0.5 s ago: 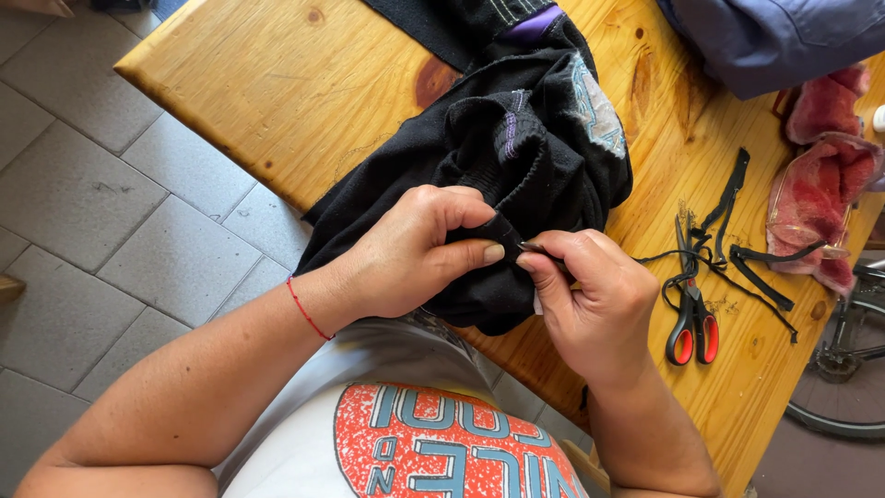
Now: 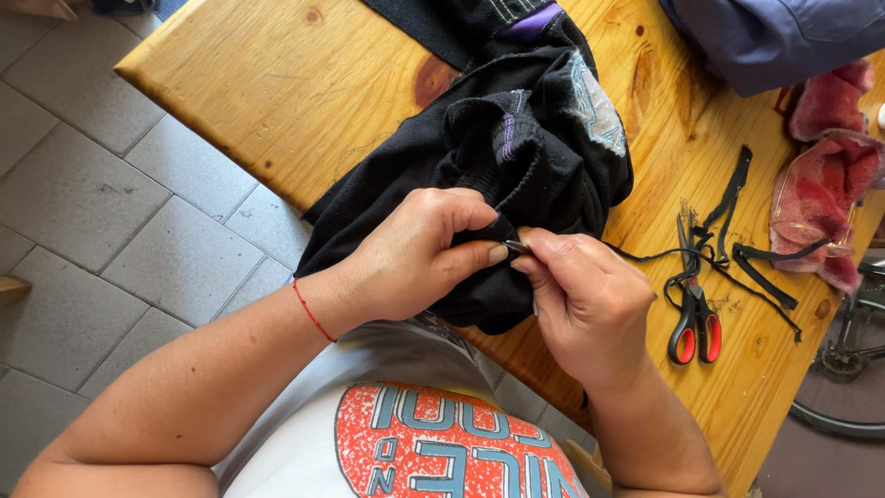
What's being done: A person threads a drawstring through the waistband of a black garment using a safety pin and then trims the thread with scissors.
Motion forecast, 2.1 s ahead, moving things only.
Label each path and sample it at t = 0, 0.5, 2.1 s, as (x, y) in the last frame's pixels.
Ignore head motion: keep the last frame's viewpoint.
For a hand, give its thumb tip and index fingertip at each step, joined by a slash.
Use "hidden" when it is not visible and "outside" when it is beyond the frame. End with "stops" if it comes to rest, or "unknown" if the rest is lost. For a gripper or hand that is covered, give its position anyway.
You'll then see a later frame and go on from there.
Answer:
black garment with purple patches: (491, 173) (489, 170) (501, 197)
small metal safety pin: (516, 246) (559, 246) hidden
left hand: (505, 249)/(487, 260) (500, 248)/(496, 255) (387, 271)/(409, 275)
right hand: (524, 256)/(525, 241) (501, 272)/(535, 226) outside

